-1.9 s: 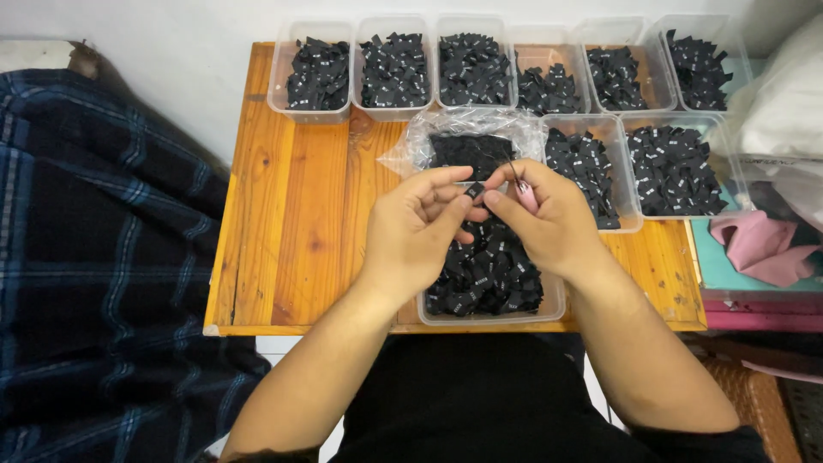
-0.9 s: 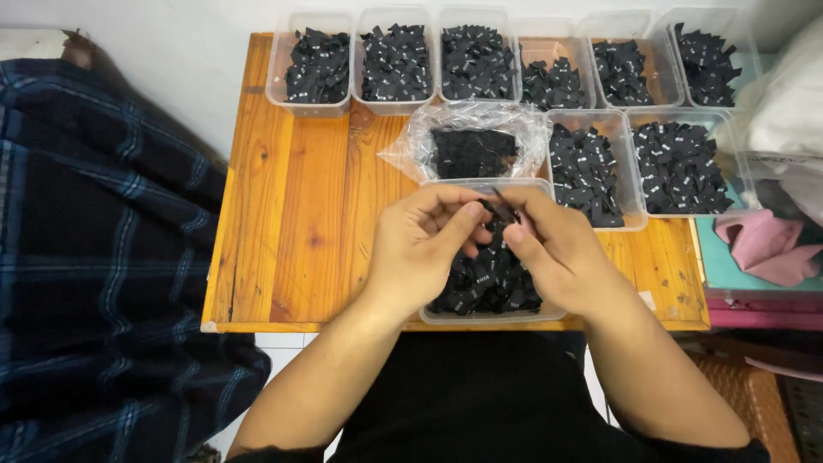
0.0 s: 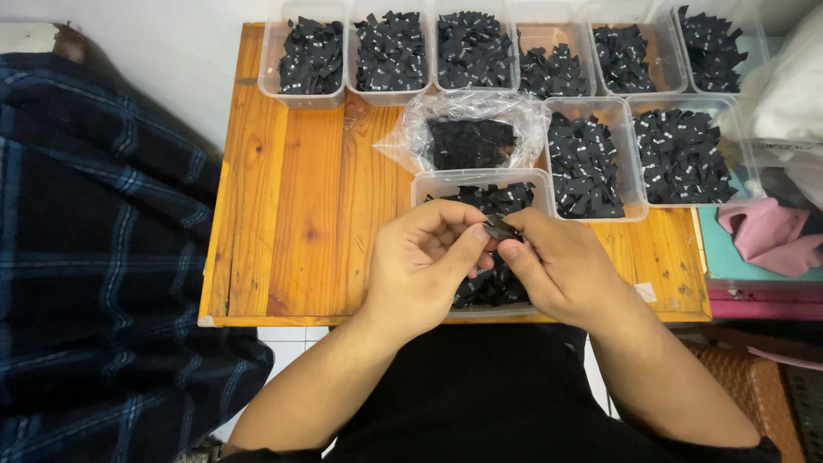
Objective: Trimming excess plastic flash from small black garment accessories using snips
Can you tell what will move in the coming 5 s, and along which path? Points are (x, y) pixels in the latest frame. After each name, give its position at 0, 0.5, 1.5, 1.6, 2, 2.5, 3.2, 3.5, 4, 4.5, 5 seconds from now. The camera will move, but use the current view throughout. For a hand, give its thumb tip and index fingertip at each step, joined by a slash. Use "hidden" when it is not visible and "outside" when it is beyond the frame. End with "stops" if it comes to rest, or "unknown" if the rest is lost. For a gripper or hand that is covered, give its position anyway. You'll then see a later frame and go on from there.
pink-handled thread snips: (512, 233) (507, 233) (508, 221) (518, 208) (542, 218) (522, 236) (533, 250) stops
small black garment label: (490, 228) (486, 228) (483, 222) (483, 221) (491, 224) (472, 222) (486, 235) stops
left hand: (481, 230)/(485, 223) (478, 230)/(483, 222) (473, 224)/(480, 220) (474, 224)/(481, 219) (480, 230)/(492, 214) (460, 222)/(471, 209) (476, 234)/(481, 224) stops
right hand: (505, 242)/(500, 238) (504, 239)/(496, 239) (509, 225)/(497, 234) (523, 209)/(502, 229) (505, 225)/(502, 215) (508, 232)/(487, 219) (509, 250)/(504, 230) stops

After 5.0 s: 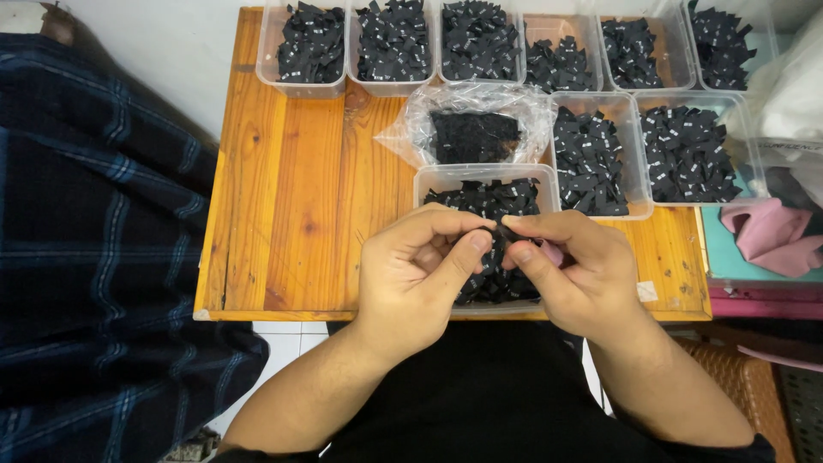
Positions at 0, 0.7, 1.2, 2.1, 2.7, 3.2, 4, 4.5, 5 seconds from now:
pink-handled thread snips: (543, 246) (568, 229) (577, 211) (561, 232) (567, 227) (570, 228) (529, 248) stops
small black garment label: (498, 233) (504, 234) (525, 231) (516, 238) (511, 235) (514, 235) (507, 237) (518, 240) (514, 240)
left hand: (481, 232)/(489, 223) (503, 256)/(509, 206) (509, 239)/(527, 221) (511, 247)/(510, 201) (508, 246)/(508, 221) (503, 246)/(509, 223) (501, 243)/(505, 236) (509, 242)/(516, 237) (508, 243)/(512, 238)
right hand: (514, 241)/(508, 224) (524, 230)/(526, 223) (535, 217)/(531, 217) (525, 240)/(524, 224) (522, 228)/(520, 222) (538, 232)/(526, 221) (534, 248)/(508, 248) (528, 254)/(513, 252) (523, 247)/(506, 252)

